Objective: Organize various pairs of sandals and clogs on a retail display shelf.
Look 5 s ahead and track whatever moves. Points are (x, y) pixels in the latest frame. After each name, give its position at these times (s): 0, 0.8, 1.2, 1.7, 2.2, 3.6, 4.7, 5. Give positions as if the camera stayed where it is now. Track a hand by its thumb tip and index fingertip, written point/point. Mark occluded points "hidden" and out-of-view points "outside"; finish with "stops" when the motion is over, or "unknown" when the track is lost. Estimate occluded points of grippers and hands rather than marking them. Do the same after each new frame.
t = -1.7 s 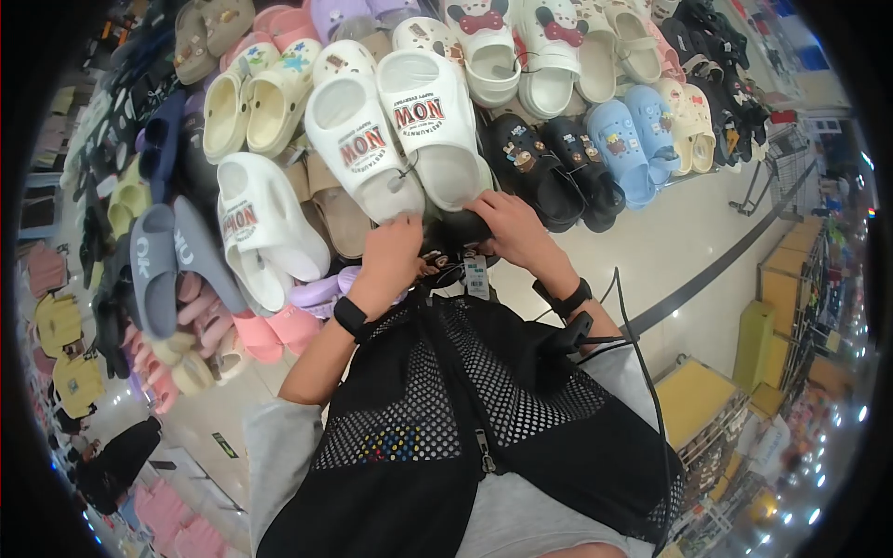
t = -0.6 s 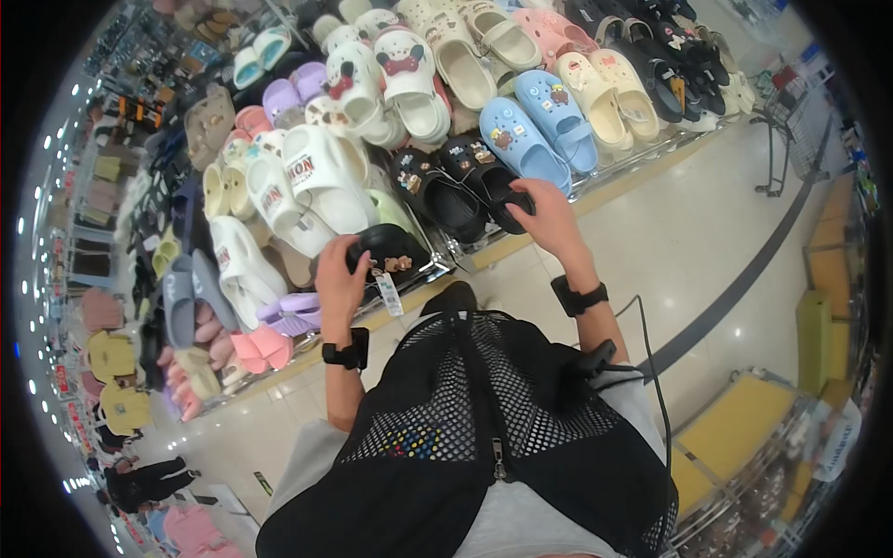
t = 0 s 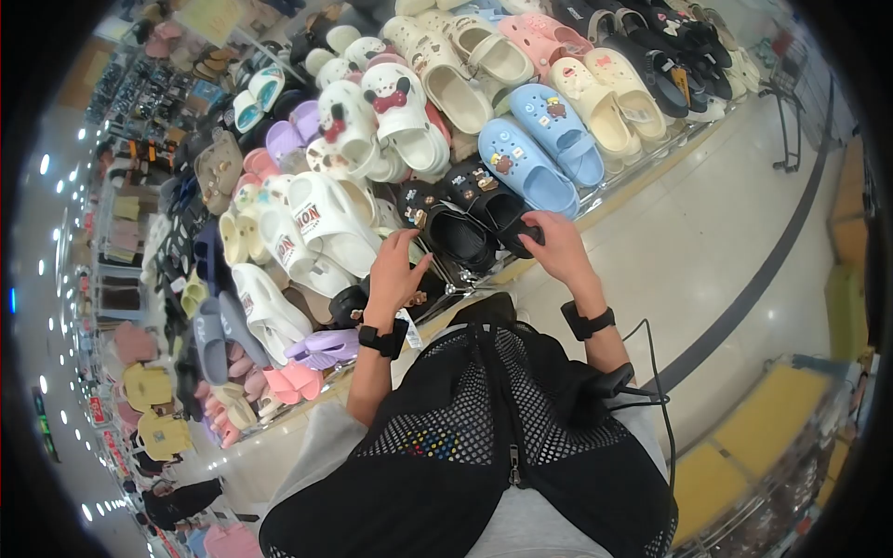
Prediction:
pair of black clogs with small charms: (470, 216) (447, 209) (451, 212) (456, 211) (472, 209) stops
left hand: (426, 252)/(414, 228) (431, 227)/(413, 202) (436, 224)/(421, 198) (432, 226)/(414, 200) (493, 189)/(475, 165) (524, 104)/(524, 116) (581, 76)/(556, 65) (578, 77)/(552, 66)
right hand: (524, 233)/(527, 214) (463, 202)/(459, 177) (468, 205)/(464, 183) (470, 203)/(459, 177) (586, 158)/(578, 149) (635, 55)/(628, 44) (605, 61)/(588, 45) (602, 64)/(588, 46)

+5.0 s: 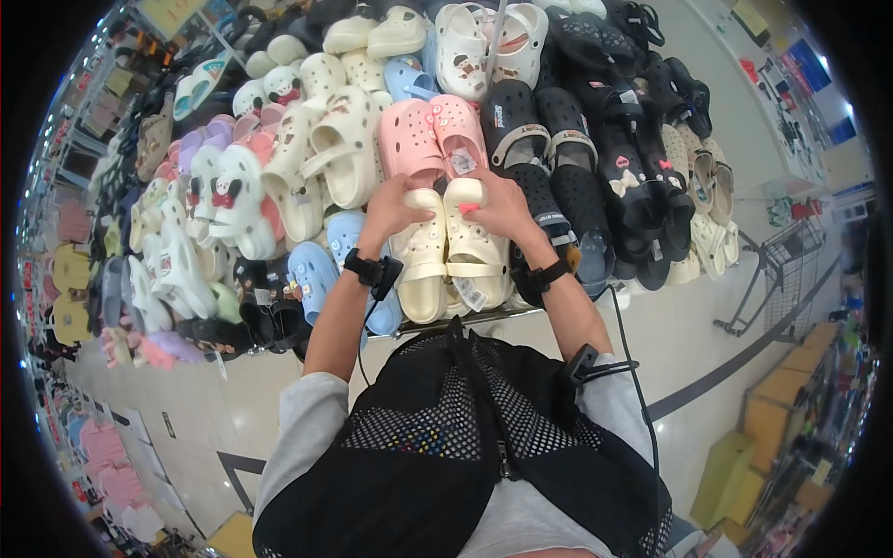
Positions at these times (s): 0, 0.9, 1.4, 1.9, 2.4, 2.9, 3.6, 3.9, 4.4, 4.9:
pair of cream clogs with pink bow charms: (449, 248) (444, 245) (444, 229) (449, 237) stops
pair of black clogs with blue-gray insoles: (565, 230) (565, 230) (565, 230) (565, 230) (553, 234) (553, 235) (547, 237) (546, 233) (554, 235) (553, 236)
left hand: (430, 214)/(415, 186) (421, 217)/(409, 187) (416, 206)/(409, 171) (425, 225)/(425, 187) (532, 182)/(516, 146) (543, 200)/(529, 162) (531, 199)/(524, 159) (533, 196)/(520, 155) (541, 191)/(538, 162) (527, 230)/(526, 200)
right hand: (464, 212)/(468, 177) (449, 206)/(460, 178) (455, 187)/(468, 157) (532, 183)/(538, 161) (567, 186)/(561, 154) (586, 202)/(563, 169) (586, 203)/(560, 165) (586, 197)/(561, 163) (578, 195)/(570, 165) (653, 242)/(655, 232)

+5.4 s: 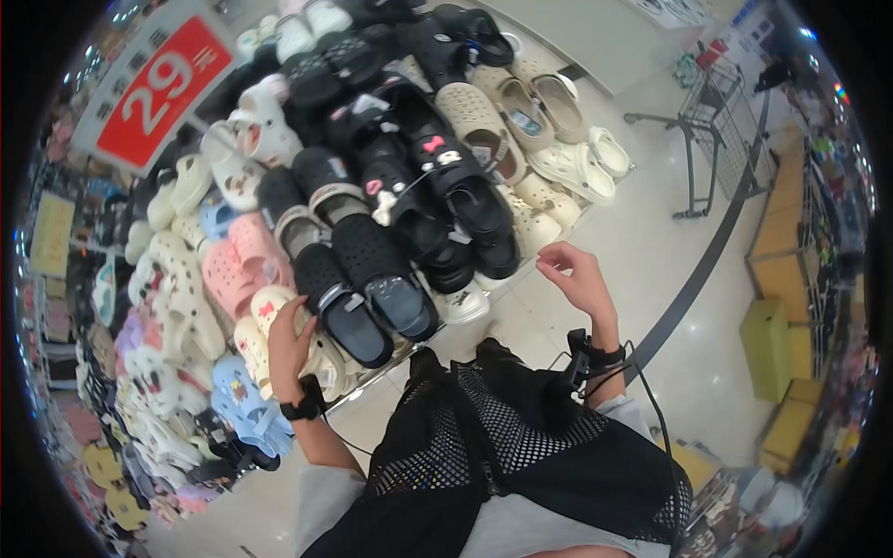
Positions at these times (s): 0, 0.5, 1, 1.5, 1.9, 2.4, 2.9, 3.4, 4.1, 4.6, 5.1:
pair of black clogs with pink and white bows: (435, 193) (435, 193) (435, 193) (432, 194) (429, 191) (430, 189) (434, 191) (433, 187) (440, 171) stops
left hand: (314, 319)/(305, 295) (367, 250)/(346, 227) (377, 179)/(354, 173) (392, 186)/(383, 178) (396, 177)/(378, 168) (407, 186)/(386, 164) (403, 183)/(384, 167) (384, 179)/(357, 162) (452, 194)/(435, 179) (613, 177)/(607, 156) (598, 130)/(581, 104)
right hand: (539, 260)/(542, 248) (578, 253)/(576, 244) (485, 143)/(492, 138) (430, 145)/(437, 151) (431, 148)/(431, 136) (437, 161)/(437, 136) (440, 166)/(433, 139) (445, 145)/(457, 130) (605, 182)/(599, 175) (675, 193)/(669, 187) (668, 150)/(662, 145)

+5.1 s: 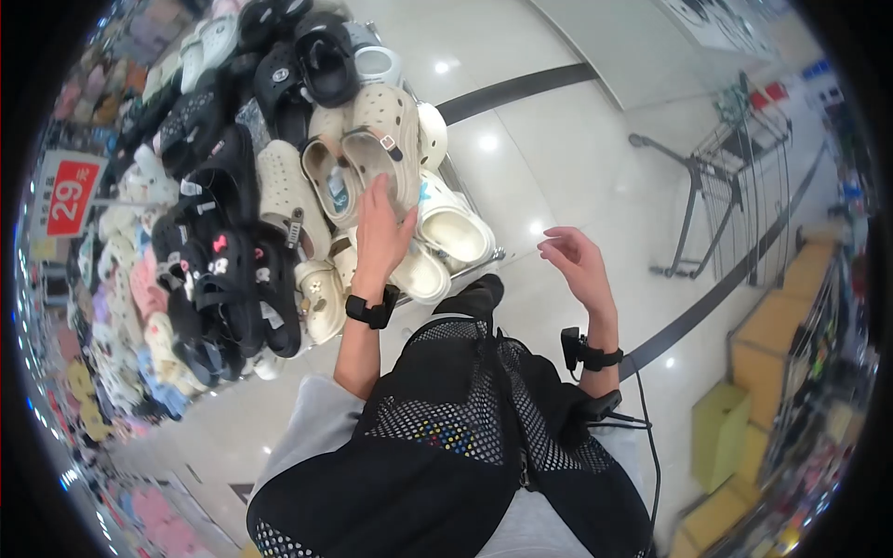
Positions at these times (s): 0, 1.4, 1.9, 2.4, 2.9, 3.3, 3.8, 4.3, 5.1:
left hand: (415, 209)/(388, 173) (407, 172)/(386, 174) (398, 147)/(376, 168) (315, 102)/(305, 120) (313, 84)/(284, 106) (314, 86)/(290, 109) (313, 91)/(292, 106) (302, 77)/(275, 80) (302, 56)/(283, 51)
right hand: (543, 244)/(544, 231) (507, 58)/(496, 58) (479, 37)/(468, 38) (374, 10)/(366, 16) (309, 33)/(294, 34) (303, 37)/(292, 46) (303, 35)/(293, 47) (309, 42)/(297, 46) (281, 42)/(269, 49)

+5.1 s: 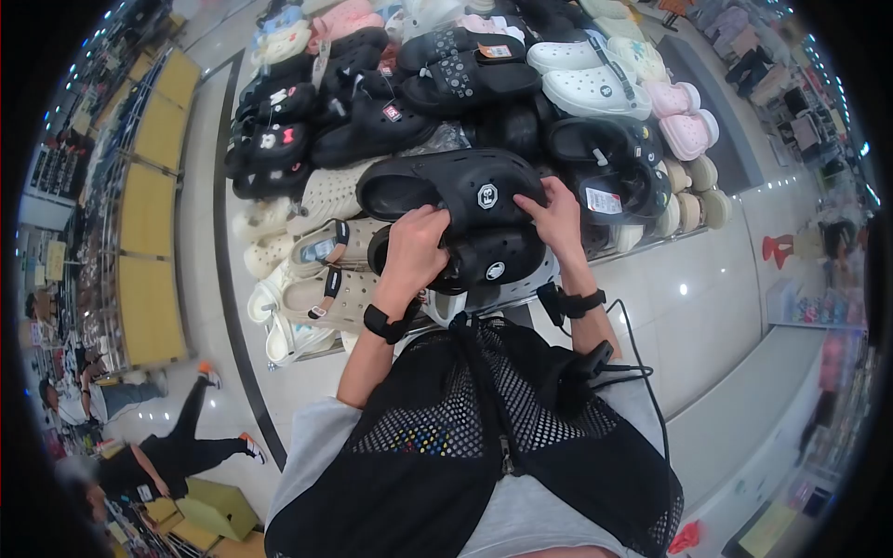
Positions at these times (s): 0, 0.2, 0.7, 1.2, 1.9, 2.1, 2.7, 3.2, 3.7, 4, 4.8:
pair of black clogs with round white logos: (460, 220) (454, 220) (440, 199) (472, 195) (476, 203) stops
pair of black clogs with yellow-blue cartoon charms: (607, 167) (607, 167) (607, 167) (607, 167) (607, 167) (607, 167) (616, 174) (594, 169) (606, 179) (597, 179) (626, 184)
left hand: (439, 238)/(449, 215) (429, 241)/(436, 216) (417, 221)/(408, 191) (449, 206)/(452, 175) (472, 195)/(469, 168) (570, 215)/(572, 189) (619, 209)/(618, 176) (608, 171)/(610, 151) (627, 183)/(634, 162) (627, 184)/(632, 166) (666, 197)/(671, 186)
right hand: (514, 199)/(525, 178) (513, 201)/(519, 183) (512, 209)/(519, 186) (521, 213)/(551, 191) (583, 241)/(589, 231) (630, 261)/(630, 253) (677, 277)/(675, 269) (683, 223)/(681, 213) (670, 192)/(661, 168) (657, 187)/(659, 163) (681, 172)/(675, 135)

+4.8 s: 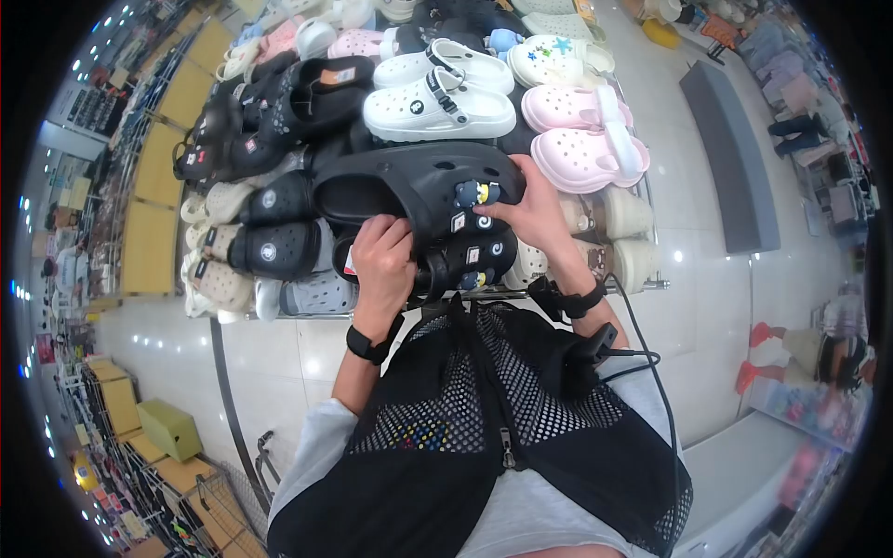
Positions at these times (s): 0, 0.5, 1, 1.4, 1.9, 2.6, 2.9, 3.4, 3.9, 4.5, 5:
pair of black clogs with yellow-blue cartoon charms: (433, 219) (434, 227) (412, 206) (407, 211) (394, 218) (413, 208) (427, 201) (430, 206) (436, 201) (484, 213) (484, 213)
left hand: (406, 245)/(410, 231) (405, 248)/(411, 234) (368, 240)/(372, 225) (378, 248)/(377, 230) (355, 250)/(344, 236) (379, 216)/(374, 196) (395, 199)/(402, 179) (403, 211)/(415, 184) (406, 208)/(420, 180) (508, 210)/(512, 186) (646, 271)/(604, 216)
right hand: (475, 211)/(497, 157) (481, 214)/(500, 162) (479, 223)/(482, 193) (470, 220)/(476, 189) (459, 244)/(463, 218) (497, 240)/(500, 211) (492, 240)/(502, 216) (483, 236)/(502, 216) (489, 226)/(507, 211) (620, 285)/(620, 270) (684, 333)/(684, 321)

